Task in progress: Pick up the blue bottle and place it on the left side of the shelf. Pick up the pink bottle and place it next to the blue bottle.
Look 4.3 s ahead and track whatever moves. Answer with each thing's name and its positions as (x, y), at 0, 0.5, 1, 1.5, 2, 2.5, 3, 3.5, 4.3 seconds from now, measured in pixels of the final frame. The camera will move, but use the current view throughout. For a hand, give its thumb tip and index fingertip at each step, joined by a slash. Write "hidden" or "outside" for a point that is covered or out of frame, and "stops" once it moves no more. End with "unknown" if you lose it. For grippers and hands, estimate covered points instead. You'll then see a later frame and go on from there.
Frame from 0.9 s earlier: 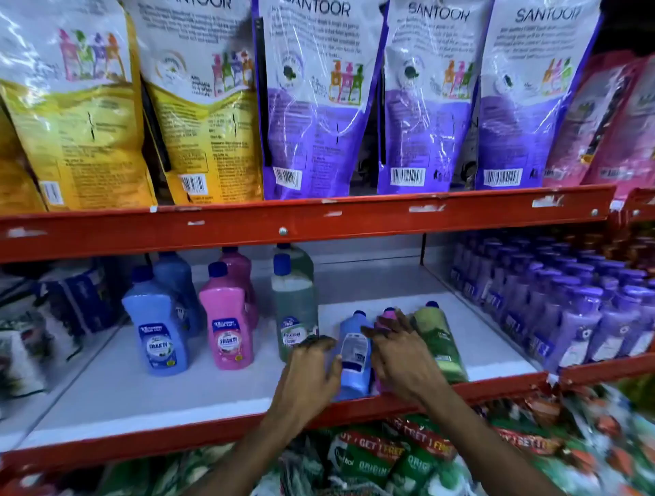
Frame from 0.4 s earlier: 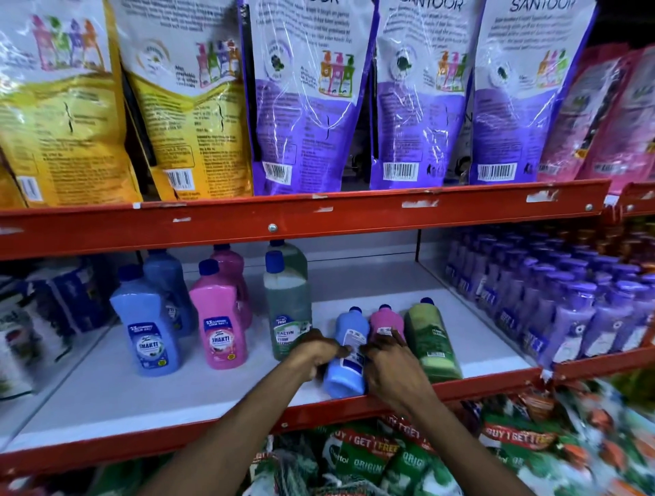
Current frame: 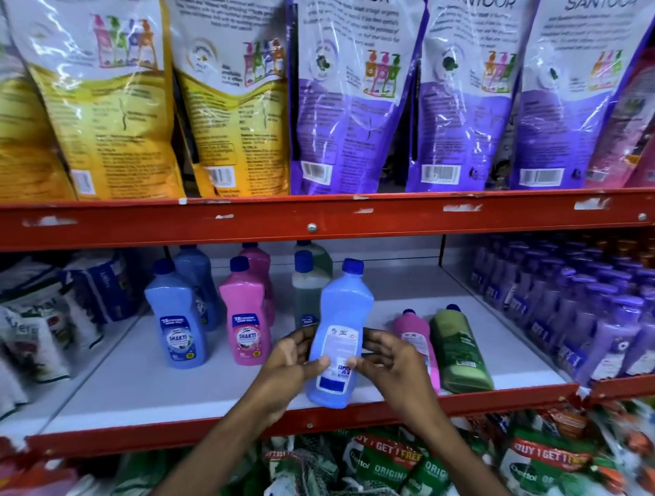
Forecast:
blue Shakti cleaner bottle: (340, 335) (168, 345) (157, 350) (159, 354) (150, 359) stops
pink Shakti cleaner bottle: (418, 346) (418, 346) (418, 346) (418, 346) (418, 346) (418, 346) (404, 338) (261, 340) (248, 341)
left hand: (329, 364)/(329, 335) (164, 374)/(164, 340) (138, 379)/(139, 371) (155, 387)/(136, 361) (241, 389)/(224, 337) (398, 357)/(397, 361) (402, 356)/(398, 345) (255, 370)/(254, 338) (239, 377)/(219, 351)
right hand: (348, 365)/(353, 334) (190, 365)/(177, 338) (185, 374)/(176, 347) (181, 380)/(177, 348) (287, 359)/(289, 308) (433, 370)/(431, 359) (422, 355)/(417, 345) (272, 366)/(274, 340) (267, 374)/(253, 343)

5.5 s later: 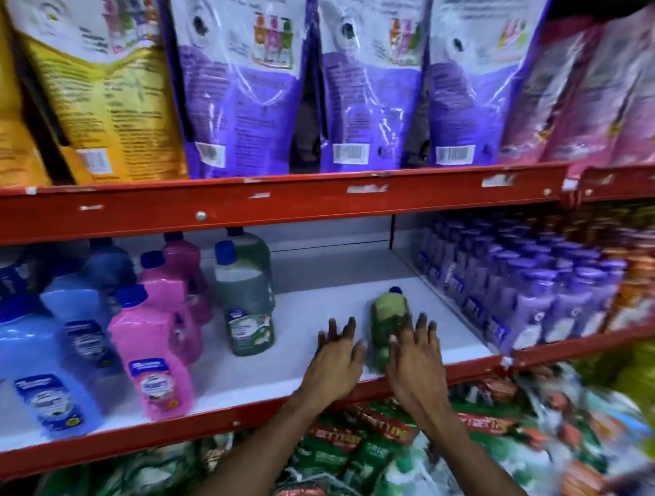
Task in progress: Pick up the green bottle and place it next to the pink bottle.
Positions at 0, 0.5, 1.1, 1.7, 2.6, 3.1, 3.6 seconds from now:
green floor cleaner bottle: (389, 327) (375, 315) (248, 327) (238, 333) (240, 338) (243, 332) (245, 331)
left hand: (361, 342)/(352, 320) (360, 343)/(358, 315) (232, 372)/(224, 323) (222, 381)/(225, 371) (233, 383)/(217, 356) (195, 386)/(121, 359) (195, 388)/(133, 357)
right hand: (397, 338)/(412, 318) (386, 336)/(389, 324) (270, 345)/(267, 320) (238, 362)/(247, 327) (266, 352)/(258, 333) (203, 384)/(265, 331) (210, 379)/(278, 326)

